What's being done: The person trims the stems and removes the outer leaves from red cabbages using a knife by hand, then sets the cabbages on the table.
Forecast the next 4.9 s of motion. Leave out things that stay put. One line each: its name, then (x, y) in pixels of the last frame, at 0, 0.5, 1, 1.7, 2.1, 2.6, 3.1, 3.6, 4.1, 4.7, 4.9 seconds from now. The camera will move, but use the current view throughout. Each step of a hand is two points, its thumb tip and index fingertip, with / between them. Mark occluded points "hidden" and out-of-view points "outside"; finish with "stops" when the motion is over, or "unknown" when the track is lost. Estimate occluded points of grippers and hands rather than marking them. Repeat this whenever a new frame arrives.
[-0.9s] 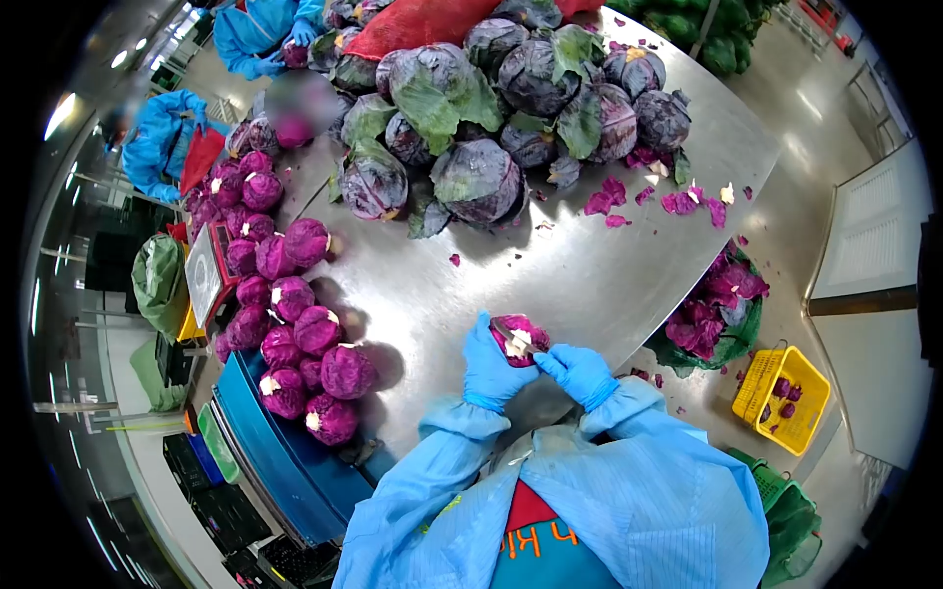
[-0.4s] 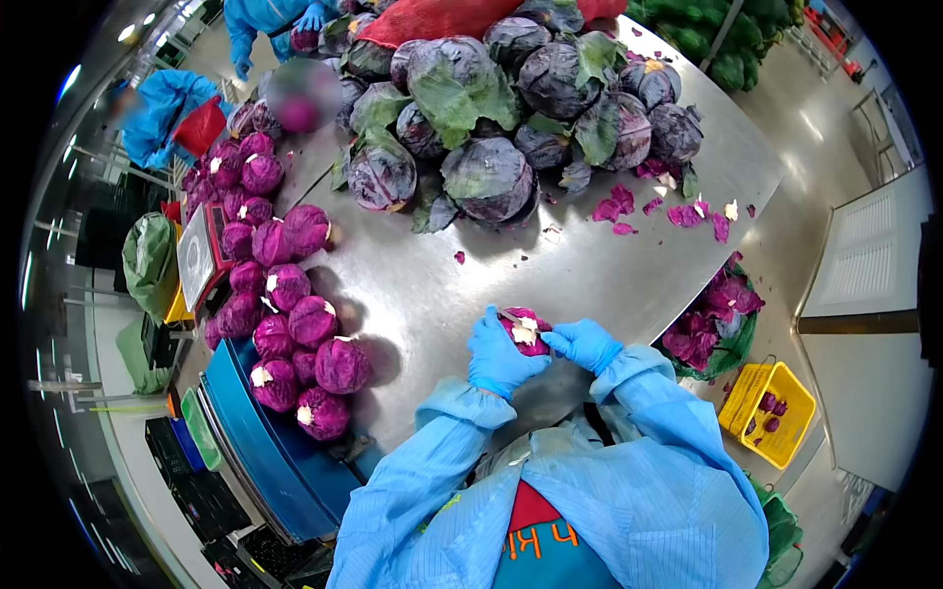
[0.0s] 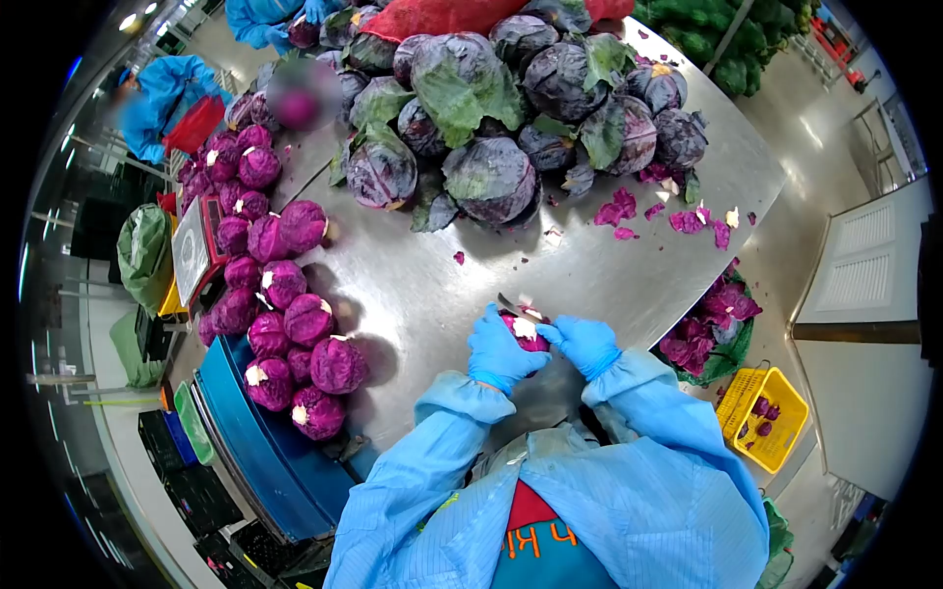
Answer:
small red cabbage: (522, 333) (522, 336) (520, 342) (508, 365) (507, 365) (497, 388) (474, 372) (488, 345) (511, 331) stops
paring knife: (530, 317) (533, 319) (507, 316) hidden hidden (528, 313) (531, 311) (534, 308) (535, 297) (540, 264) (542, 259)
torn purple cabbage leaf: hidden hidden hidden hidden hidden (529, 336) (572, 295) (615, 270) stops
left hand: (545, 355)/(492, 308) (542, 358)/(489, 309) (540, 348)/(509, 317) (524, 380)/(504, 334) (521, 371)/(501, 333) (509, 399)/(490, 355) (468, 375)/(453, 358) (515, 355)/(458, 331) (539, 337)/(504, 311) (550, 344)/(518, 295) (550, 346)/(513, 289)
right hand: (540, 331)/(557, 335) (531, 331)/(539, 317) (527, 345)/(531, 331) (569, 321)/(573, 301) (516, 343)/(511, 332) (537, 331)/(538, 326) (598, 288)/(600, 296) (525, 338)/(531, 334) (530, 326)/(543, 318) (544, 287)/(555, 283) (540, 281)/(548, 273)

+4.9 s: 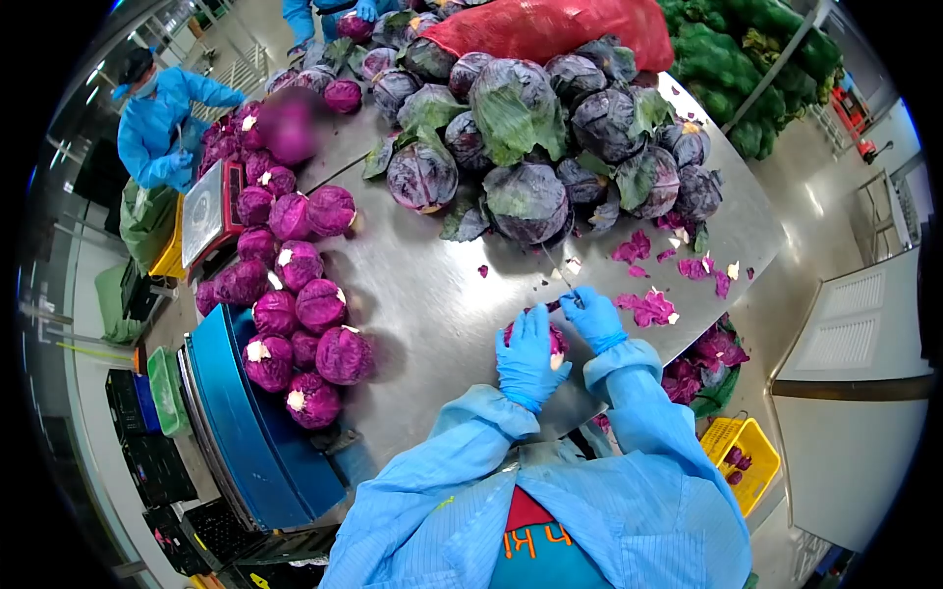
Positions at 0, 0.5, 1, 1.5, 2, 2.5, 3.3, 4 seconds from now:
small red cabbage: (535, 345) (542, 353) (535, 360) (534, 342) (502, 345) (488, 347) (481, 347) (489, 363)
paring knife: (566, 283) (565, 298) (565, 315) (629, 328) (552, 314) (494, 313) (493, 310) (494, 346)
narrow purple leaf strip: (551, 306) (542, 297) (604, 264) stops
left hand: (566, 363)/(541, 305) (569, 372)/(542, 313) (563, 388)/(533, 333) (559, 360)/(524, 317) (512, 354)/(485, 318) (497, 349)/(495, 317) (484, 351)/(491, 316) (502, 376)/(505, 339)
right hand: (562, 303)/(569, 297) (550, 297)/(556, 290) (550, 346)/(552, 338) (617, 332)/(623, 326) (540, 343)/(538, 327) (504, 337)/(497, 318) (508, 313)/(500, 298) (502, 371)/(499, 337)

